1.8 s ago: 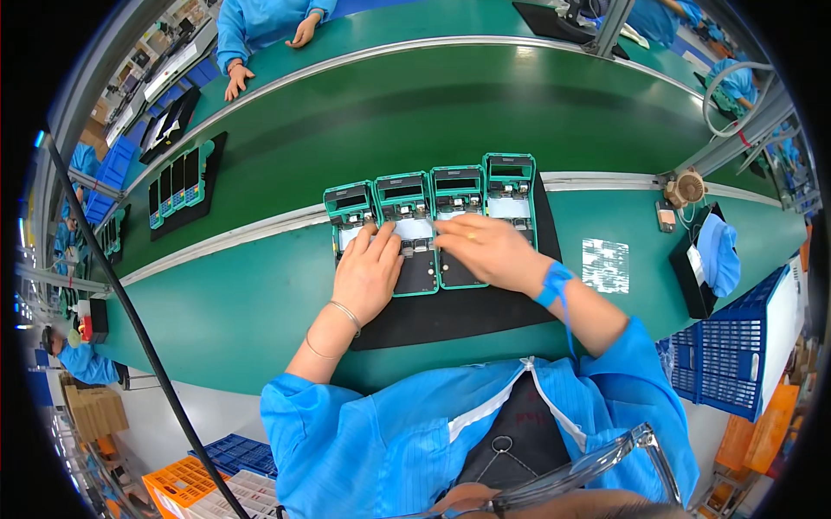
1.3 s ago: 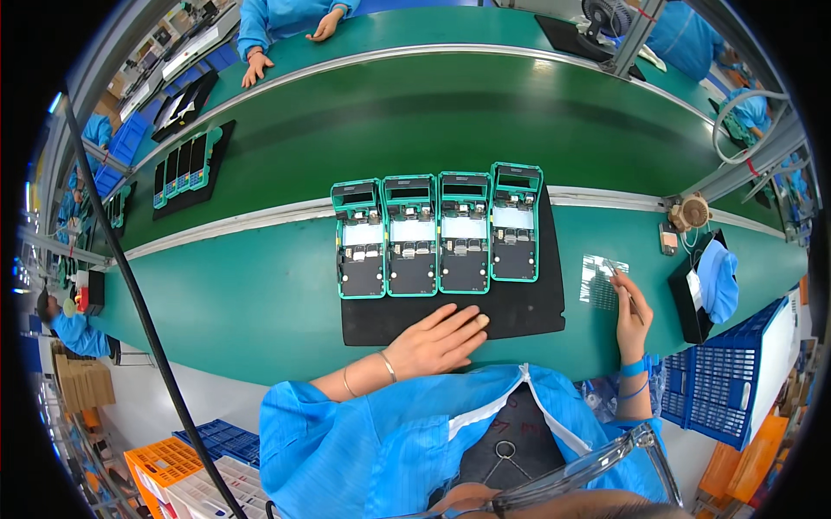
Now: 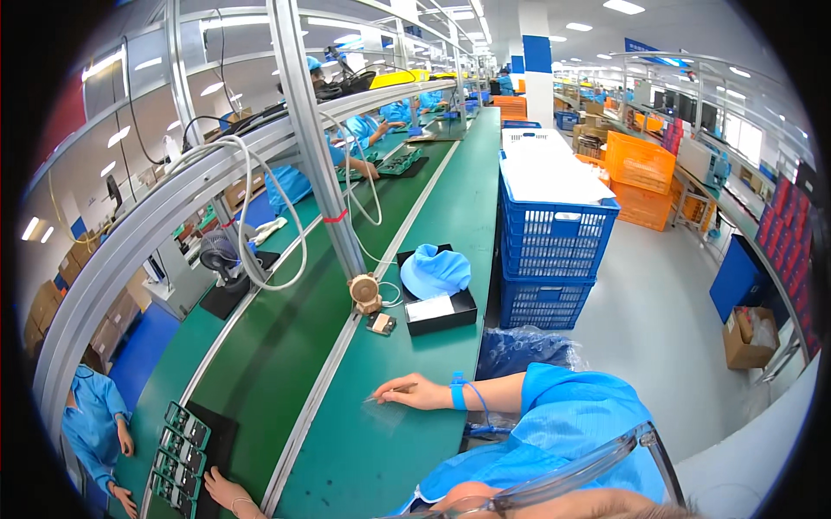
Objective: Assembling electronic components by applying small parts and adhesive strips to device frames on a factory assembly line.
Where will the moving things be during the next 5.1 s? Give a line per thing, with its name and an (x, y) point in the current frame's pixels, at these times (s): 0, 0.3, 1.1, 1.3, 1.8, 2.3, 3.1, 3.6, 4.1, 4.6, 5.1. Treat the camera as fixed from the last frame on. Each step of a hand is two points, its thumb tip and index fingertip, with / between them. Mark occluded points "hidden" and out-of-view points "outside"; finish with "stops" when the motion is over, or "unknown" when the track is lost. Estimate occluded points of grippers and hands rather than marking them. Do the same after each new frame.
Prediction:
black tray with four green device frames: (192, 465) (197, 457) (189, 478) (186, 482) (183, 483) (178, 476) (179, 481) (135, 465) stops
metal tweezers: (391, 391) (398, 386) (404, 386) (402, 385) (403, 387) (362, 378) (321, 380) (322, 380) (325, 380) (316, 386) (332, 372)
left hand: (221, 481)/(211, 469) (225, 479)/(218, 469) (219, 487)/(216, 481) (223, 477)/(222, 473) (243, 452)/(231, 440) (226, 461)/(225, 465) (224, 493)/(218, 487) (309, 475)/(308, 465) (313, 465)/(310, 453) (315, 470)/(316, 459) (326, 452)/(327, 439)
right hand: (385, 398)/(375, 397) (391, 392)/(381, 393) (398, 389)/(389, 389) (398, 389)/(389, 390) (399, 394)/(389, 394) (357, 382)/(349, 382) (316, 384)/(309, 385) (317, 383)/(311, 384) (319, 384)/(314, 385) (311, 391)/(305, 392) (329, 376)/(323, 376)

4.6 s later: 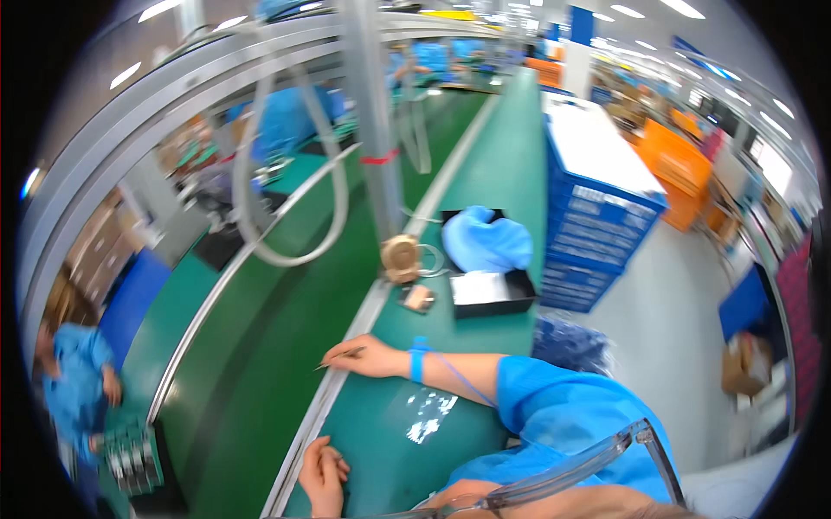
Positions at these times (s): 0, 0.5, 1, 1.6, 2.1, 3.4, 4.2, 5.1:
metal tweezers: (340, 357) (361, 342) (361, 345) (351, 350) (335, 349) (316, 351) (332, 355) (348, 354)
left hand: (328, 455)/(330, 443) (346, 442)/(349, 426) (349, 445)/(353, 431) (329, 441)/(331, 433) (294, 440)/(294, 428) (269, 437)/(261, 424) (291, 431)/(291, 426) (313, 432)/(310, 424)
right hand: (334, 364)/(325, 362) (357, 346)/(350, 345) (356, 351)/(347, 349) (344, 357)/(336, 355) (328, 355)/(321, 356) (310, 359)/(305, 359) (325, 361)/(318, 360) (341, 359)/(333, 359)

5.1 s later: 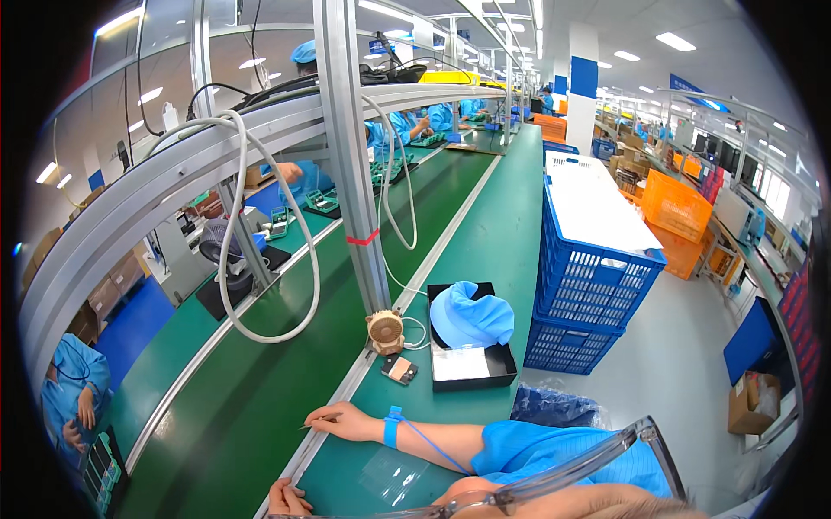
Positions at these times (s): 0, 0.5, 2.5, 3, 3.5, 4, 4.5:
left hand: (287, 488)/(285, 481) (291, 490)/(288, 482) (307, 500)/(294, 485) (298, 498)/(286, 484) (299, 498)/(288, 485) (296, 499)/(288, 487) (286, 491)/(285, 484)

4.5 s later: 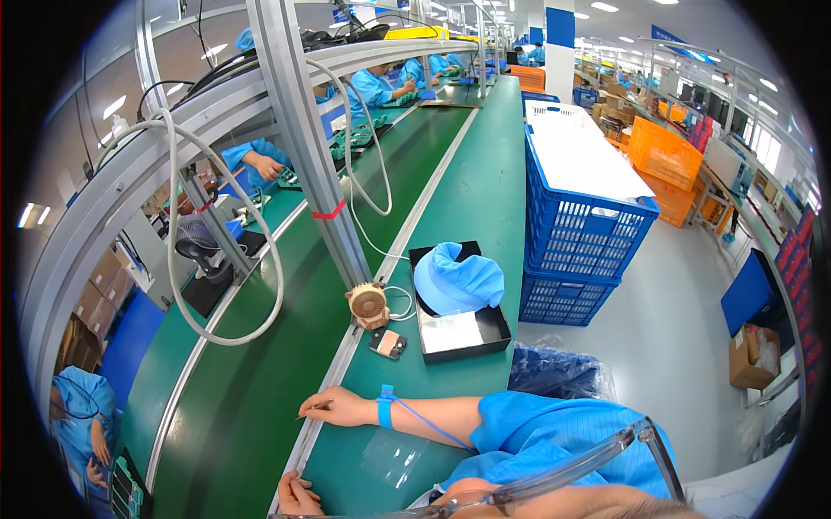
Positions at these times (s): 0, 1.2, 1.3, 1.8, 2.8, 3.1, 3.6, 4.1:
metal tweezers: (314, 409) (331, 392) (325, 399) (326, 393) (332, 370) (337, 365) (338, 363) (324, 389)
left hand: (295, 480)/(294, 473) (300, 476)/(303, 470) (304, 471)/(307, 464) (305, 466)/(306, 458) (348, 457)/(355, 453) (357, 454)/(364, 450) (352, 453)/(359, 443) (334, 500)/(338, 491)
right hand: (309, 416)/(302, 413) (315, 412)/(309, 412) (322, 405)/(315, 404) (321, 397)/(314, 398) (324, 371)/(322, 370) (328, 365)/(326, 364) (330, 366)/(326, 364) (319, 389)/(314, 388)

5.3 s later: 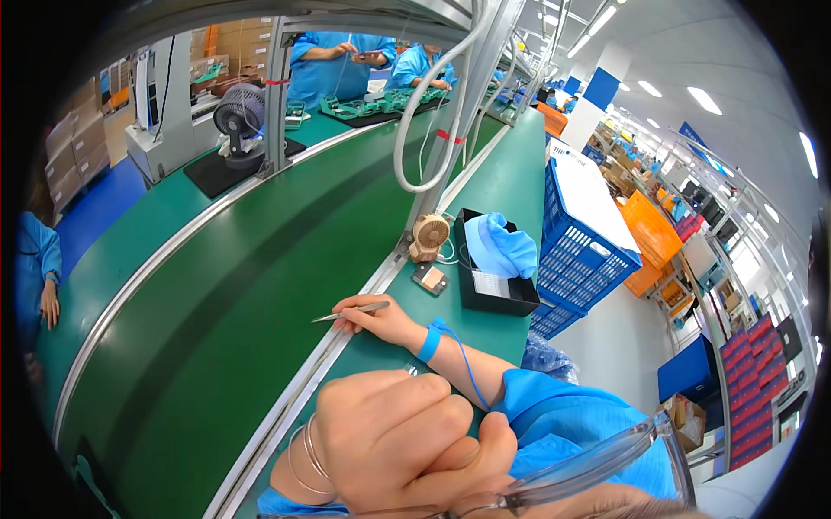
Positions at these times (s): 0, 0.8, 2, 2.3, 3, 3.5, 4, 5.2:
metal tweezers: (352, 311) (348, 312) (351, 311) (353, 310) (344, 313) (338, 315) (336, 318) (329, 323)
left hand: (450, 433)/(501, 433) (479, 446)/(477, 439) (471, 428)/(494, 411) (462, 346)/(487, 325) (390, 346)/(423, 303) (386, 340)/(443, 295) (381, 334)/(436, 295) (386, 332)/(436, 295)
right hand: (345, 311)/(335, 311) (343, 313)/(333, 313) (347, 311)/(337, 310) (335, 310)/(327, 310) (336, 314)/(326, 313) (330, 319)/(320, 315) (328, 320)/(318, 318) (328, 326)/(318, 323)

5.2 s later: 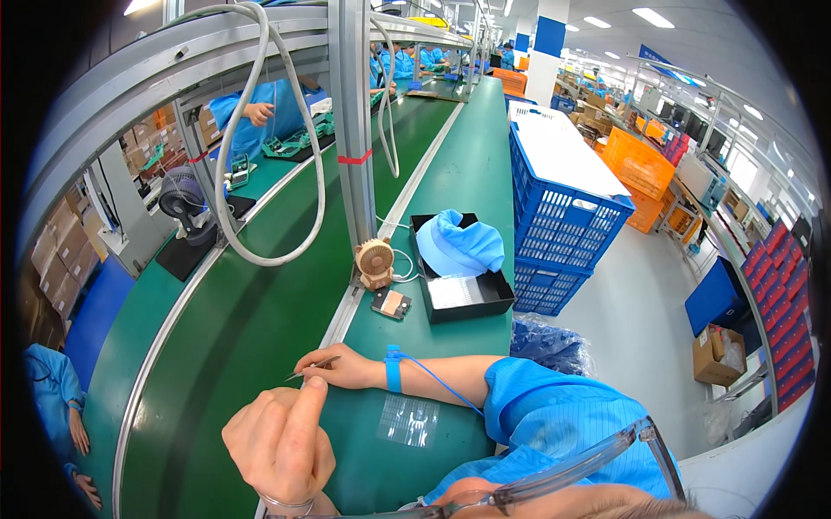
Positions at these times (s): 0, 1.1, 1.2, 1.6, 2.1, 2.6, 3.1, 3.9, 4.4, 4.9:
left hand: (292, 408)/(310, 376) (383, 499)/(401, 466) (383, 498)/(402, 465) (402, 497)/(424, 464) (427, 506)/(452, 471) (420, 514)/(451, 482) outside/(459, 492) (407, 497)/(431, 468) (399, 490)/(417, 458) (359, 344)/(351, 327)

